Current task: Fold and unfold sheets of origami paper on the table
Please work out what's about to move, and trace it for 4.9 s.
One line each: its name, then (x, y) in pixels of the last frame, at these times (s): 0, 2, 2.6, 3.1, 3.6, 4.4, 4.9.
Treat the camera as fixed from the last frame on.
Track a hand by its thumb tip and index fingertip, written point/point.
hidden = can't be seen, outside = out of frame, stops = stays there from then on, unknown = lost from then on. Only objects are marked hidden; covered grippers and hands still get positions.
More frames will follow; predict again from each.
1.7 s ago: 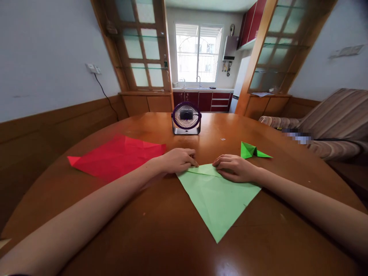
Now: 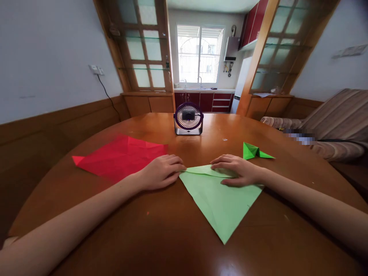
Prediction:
light green paper sheet: (222, 194) (204, 163) (197, 159) (199, 160) (201, 162) (204, 159) (206, 161)
left hand: (179, 173)/(187, 172) (190, 181)/(192, 179) (187, 179)/(188, 178) (186, 179)/(189, 178) (186, 180)/(189, 179) (189, 174)/(191, 177) (194, 180)/(190, 185)
right hand: (223, 183)/(212, 170) (216, 176)/(209, 172) (220, 185)/(209, 178) (234, 156)/(230, 156) (239, 156)/(236, 157) (236, 193)/(218, 171) (234, 167)/(232, 173)

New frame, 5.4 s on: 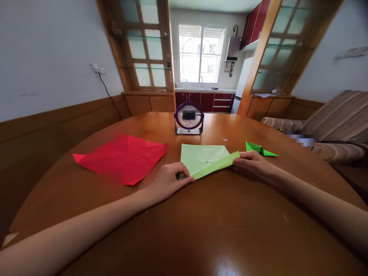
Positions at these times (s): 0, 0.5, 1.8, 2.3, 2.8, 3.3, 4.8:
left hand: (195, 178)/(189, 181) (196, 181)/(195, 183) (194, 181)/(207, 176) (201, 180)/(209, 178) (204, 177)/(213, 176) (204, 179)/(209, 180) (185, 191)/(191, 178)
right hand: (235, 161)/(229, 164) (232, 159)/(230, 162) (220, 160)/(217, 158) (220, 161)/(215, 160) (221, 160)/(216, 159) (211, 168)/(205, 167) (211, 168)/(204, 167)

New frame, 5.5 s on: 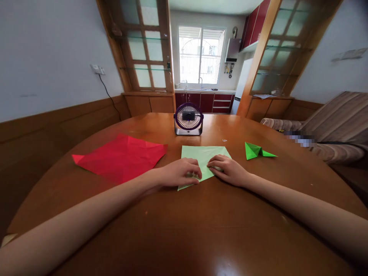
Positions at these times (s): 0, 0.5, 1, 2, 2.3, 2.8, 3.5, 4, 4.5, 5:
light green paper sheet: (202, 163) (203, 162) (203, 162) (203, 162) (202, 162) (202, 163) (194, 168) (193, 180) (201, 193) (203, 186)
left hand: (200, 181)/(200, 181) (200, 185)/(205, 184) (204, 188)/(211, 182) (193, 187)/(194, 192) (190, 186)/(189, 190) (189, 176)/(192, 170) (193, 181)/(192, 182) (187, 176)/(191, 169) (193, 184)/(199, 173) (194, 178)/(195, 169)
right hand: (212, 169)/(206, 170) (216, 169)/(212, 170) (216, 169)/(212, 170) (217, 168)/(212, 170) (218, 166)/(214, 165) (234, 145)/(222, 150) (218, 167)/(215, 166) (218, 173)/(211, 166) (216, 166)/(211, 163) (217, 160)/(214, 161)

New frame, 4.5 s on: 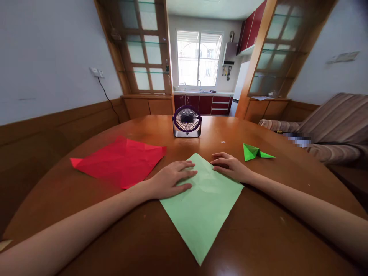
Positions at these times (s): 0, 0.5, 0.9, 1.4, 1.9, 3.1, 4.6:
light green paper sheet: (200, 195) (201, 188) (202, 188) (201, 189) (201, 191) (199, 194) (200, 195)
left hand: (191, 186)/(198, 175) (192, 180)/(194, 171) (190, 178)/(192, 169) (190, 177)/(191, 168) (189, 177)/(194, 157) (190, 178)/(193, 165) (190, 178)/(183, 158)
right hand: (214, 168)/(210, 165) (215, 162)/(213, 163) (211, 161)/(211, 156) (214, 163)/(212, 159) (220, 168)/(208, 169) (215, 187)/(200, 178) (214, 189)/(200, 180)

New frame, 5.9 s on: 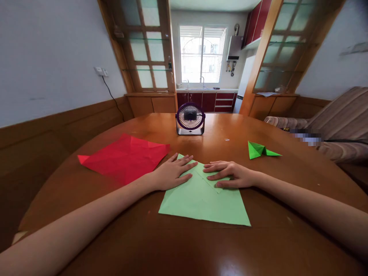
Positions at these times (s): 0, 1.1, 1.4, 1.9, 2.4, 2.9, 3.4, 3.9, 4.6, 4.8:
light green paper sheet: (203, 192) (212, 194) (216, 192) (215, 193) (215, 192) (215, 192) (215, 192) (214, 185) (207, 173) (203, 167)
left hand: (192, 176)/(198, 163) (196, 173)/(199, 167) (194, 169)/(199, 170) (190, 169)/(194, 172) (175, 176)/(182, 180) (158, 179)/(169, 190) (173, 176)/(180, 180) (184, 181)/(192, 168) (185, 194)/(194, 170) (185, 185)/(191, 168)
right hand: (218, 188)/(206, 181) (217, 176)/(211, 176) (216, 173)/(213, 174) (217, 174)/(214, 175) (217, 174)/(213, 174) (217, 174)/(213, 175) (217, 179)/(211, 172) (218, 168)/(210, 155) (218, 170)/(211, 167) (217, 174)/(210, 170)

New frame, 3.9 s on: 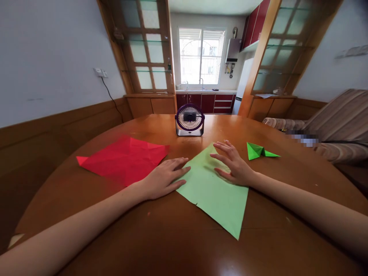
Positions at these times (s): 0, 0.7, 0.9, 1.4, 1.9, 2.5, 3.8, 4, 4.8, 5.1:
light green paper sheet: (214, 186) (206, 174) (202, 168) (203, 168) (202, 167) (202, 167) (201, 166) (200, 166) (198, 162) (199, 162)
left hand: (184, 182)/(192, 169) (185, 195)/(193, 172) (185, 186)/(190, 169) (189, 189)/(193, 179) (191, 188)/(193, 180) (192, 189)/(194, 179) (193, 186)/(194, 184) (192, 182)/(192, 183) (191, 185)/(192, 179) (188, 178)/(190, 176)
right hand: (217, 169)/(210, 156) (217, 171)/(210, 168) (217, 175)/(209, 171) (221, 180)/(213, 175) (231, 188)/(215, 170) (226, 185)/(212, 171) (227, 179)/(216, 169) (229, 185)/(215, 168) (223, 172)/(225, 181) (224, 164)/(233, 172)

